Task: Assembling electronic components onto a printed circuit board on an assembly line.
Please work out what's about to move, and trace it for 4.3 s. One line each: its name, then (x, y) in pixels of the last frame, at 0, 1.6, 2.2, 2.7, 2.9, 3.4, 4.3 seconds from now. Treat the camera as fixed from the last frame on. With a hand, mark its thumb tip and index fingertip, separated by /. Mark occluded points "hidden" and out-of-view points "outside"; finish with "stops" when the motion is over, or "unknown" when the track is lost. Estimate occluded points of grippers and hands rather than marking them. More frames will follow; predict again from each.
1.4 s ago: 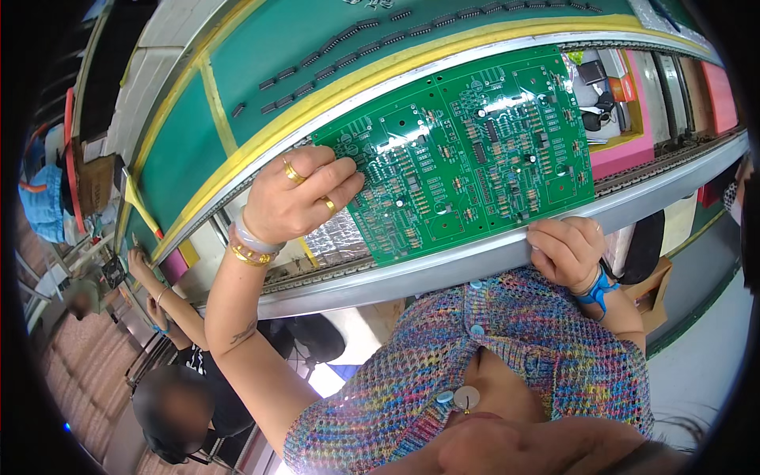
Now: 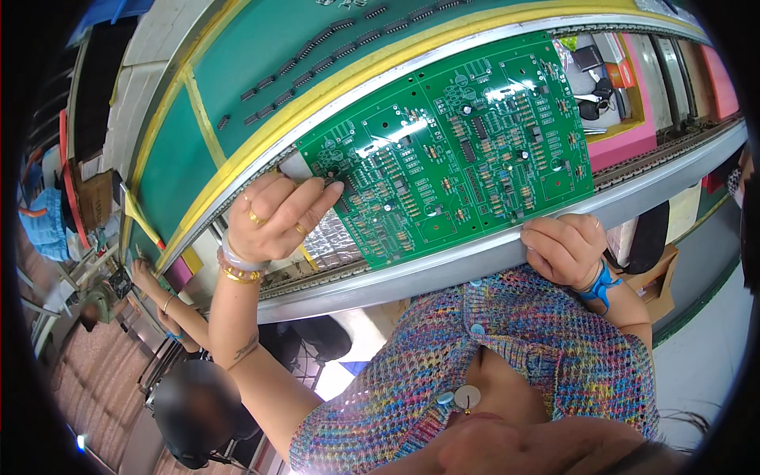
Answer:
small dark leaded component: hidden hidden (329, 133) (333, 152) (329, 156) (333, 160) (337, 162)
small dark leaded component: hidden hidden (466, 85) (429, 115) (430, 122) (449, 121) (461, 87)
left hand: (314, 199)/(340, 181) (345, 14)/(340, 8) (319, 146)/(319, 133) (325, 166)/(322, 154) (322, 170)/(319, 158) (326, 172)/(325, 162) (326, 175)/(329, 163)
right hand: (533, 239)/(526, 231) outside (484, 81)/(475, 71) (450, 121)/(441, 108) (462, 131)/(444, 121) (472, 119)/(464, 114) (484, 83)/(473, 73)

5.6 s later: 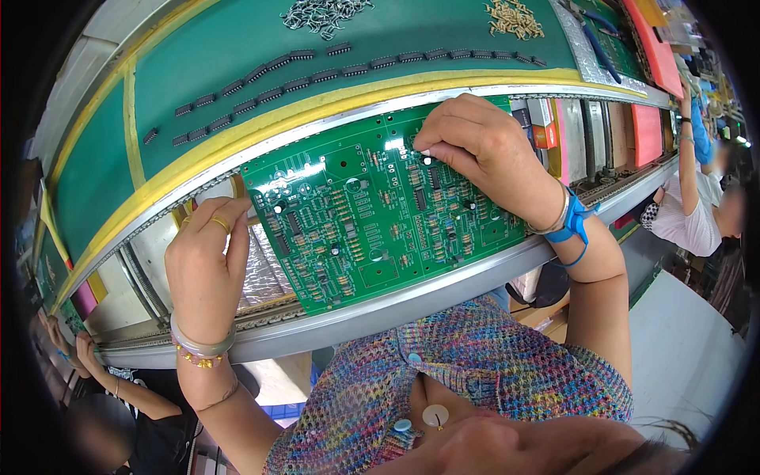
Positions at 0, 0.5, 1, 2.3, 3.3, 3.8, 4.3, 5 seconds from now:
small dark leaded component: hidden hidden hidden (323, 1) (261, 179) (270, 190) (268, 191) hidden
small dark leaded component: hidden hidden hidden hidden (374, 11) (447, 124) (449, 122) (431, 144)
left hand: (237, 218)/(241, 206) (242, 218)/(244, 205) (240, 124)/(237, 111) (311, 5)/(314, 1) (252, 191)/(253, 174) (262, 199)/(260, 186) (259, 201)/(258, 190) (228, 200)/(229, 187)
right hand: (433, 151)/(429, 144) (433, 155)/(423, 148) (403, 36)/(377, 30) (409, 11)/(413, 4) (384, 13)/(389, 6) (463, 128)/(458, 113) (465, 128)/(460, 112) (444, 143)/(443, 134)

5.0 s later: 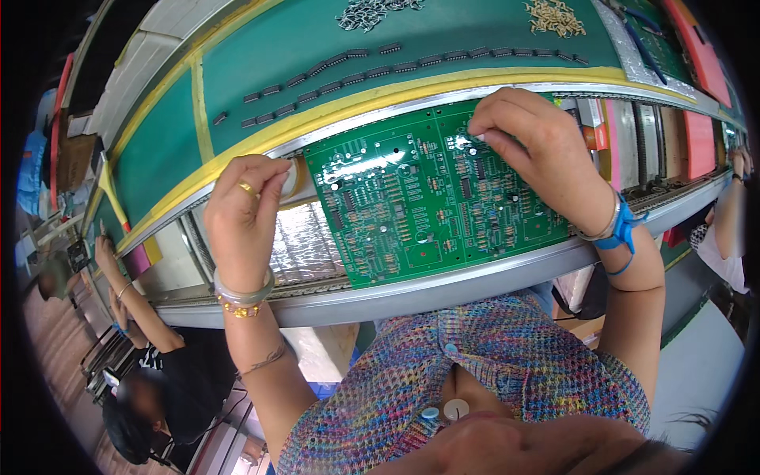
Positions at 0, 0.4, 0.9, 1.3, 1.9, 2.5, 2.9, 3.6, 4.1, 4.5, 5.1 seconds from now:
small dark leaded component: (474, 137) (463, 135) (465, 137) (458, 139) hidden hidden hidden hidden hidden hidden hidden
small dark leaded component: hidden hidden hidden hidden hidden (377, 16) (362, 13) (307, 168) (316, 171) (318, 174) (318, 166)
small dark leaded component: hidden hidden hidden hidden hidden (408, 10) (438, 21) (464, 129) (459, 133) hidden hidden
left hand: (285, 180)/(286, 168) (296, 213)/(318, 179) (296, 209)/(319, 172) (296, 208)/(320, 172) (334, 60)/(330, 50) (365, 21)/(359, 20) (346, 25)/(353, 17) (298, 180)/(301, 164) (304, 182)/(307, 169) (309, 182)/(311, 168) (309, 176)/(310, 164)
right hand: (487, 137)/(485, 128) (475, 138)/(473, 130) (479, 140)/(473, 131) (475, 143)/(467, 136) (416, 5)/outside (415, 9)/(417, 2) (453, 22)/(443, 16) (475, 133)/(475, 126) (474, 135)/(466, 128) (470, 51)/(457, 37) outside

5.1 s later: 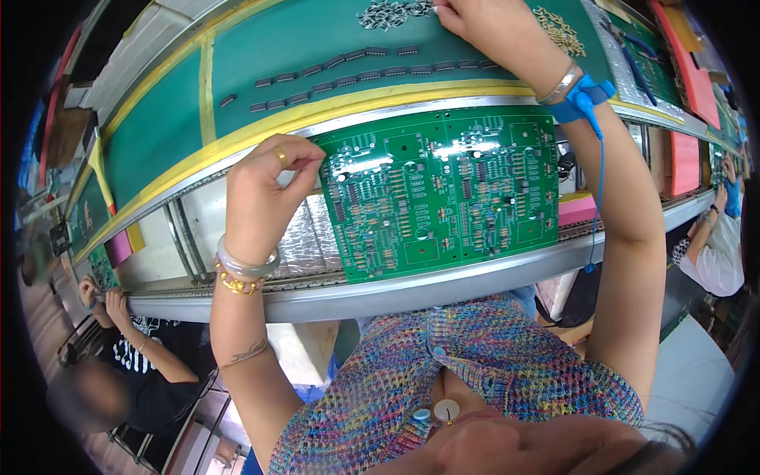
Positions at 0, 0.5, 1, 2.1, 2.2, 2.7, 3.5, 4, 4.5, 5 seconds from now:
small dark leaded component: (433, 7) (465, 87) (499, 133) (466, 129) (464, 130) (459, 133) hidden hidden hidden hidden
small dark leaded component: hidden hidden hidden (349, 14) (349, 11) (340, 129) (317, 166) (325, 158) (324, 159) hidden
left hand: (316, 168)/(318, 155) (322, 167)/(323, 156) (326, 168)/(331, 159) (339, 17)/(342, 12) (331, 17)/(339, 9) (326, 131)/(335, 118) (308, 174)/(312, 162) (317, 166)/(316, 153) (316, 166)/(315, 156) (307, 171)/(314, 159)
right hand: (445, 9)/(451, 8) (476, 85)/(467, 77) (509, 134)/(499, 125) (479, 132)/(479, 123) (475, 134)/(475, 125) (472, 136)/(470, 128) (511, 152)/(472, 130) (511, 143)/(476, 120) (508, 149)/(482, 128) (509, 149)/(483, 133)

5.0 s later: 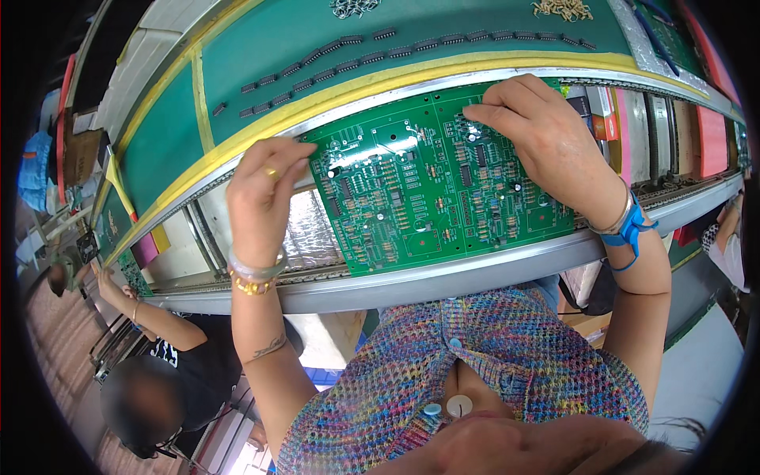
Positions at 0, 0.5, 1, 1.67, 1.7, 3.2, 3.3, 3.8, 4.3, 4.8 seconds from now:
bunch of beige resistors: hidden hidden outside outside outside (518, 182) (520, 191) (501, 246) (506, 247) (514, 225)
beige resistor: hidden hidden hidden hidden hidden hidden hidden (549, 230) (552, 227) (585, 165)
left hand: (303, 167)/(307, 154) (296, 175)/(299, 157) (515, 12)/outside outside outside (528, 138)/(547, 145) (533, 156)/(549, 161) (535, 227)/(538, 221) (536, 225)/(539, 221) (524, 211)/(536, 202)
right hand: (513, 128)/(480, 112) (561, 81)/(548, 77) (563, 18)/(565, 0) (566, 9)/(566, 2) (566, 9)/(566, 2) (552, 165)/(558, 149) (551, 171)/(558, 158) (554, 235)/(556, 219) (553, 233)/(562, 221) (571, 181)/(574, 171)

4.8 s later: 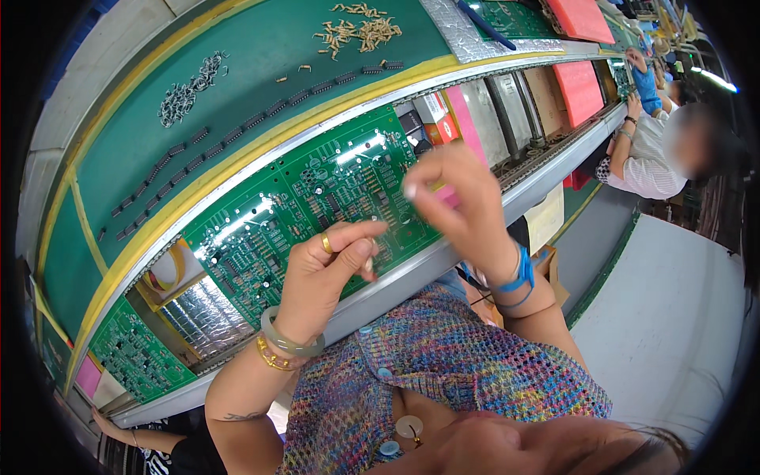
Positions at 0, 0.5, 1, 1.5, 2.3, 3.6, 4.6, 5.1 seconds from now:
beige resistor: (407, 189) (399, 135) stops
beige resistor: hidden hidden hidden hidden (399, 272) (410, 165) stops
left hand: (372, 245)/(383, 232) (378, 256)/(381, 241) (389, 262)/(391, 248) (387, 259)/(390, 249) (392, 273)/(395, 264) (375, 244)/(395, 231) (375, 246)/(392, 228) (382, 255)/(397, 244)
right hand: (407, 203)/(406, 193) (409, 146)/(411, 141) (406, 143)/(414, 142) (411, 146)/(416, 141) (410, 272)/(408, 261) (417, 170)/(423, 166) (393, 261)/(387, 244) (403, 263)/(402, 250)

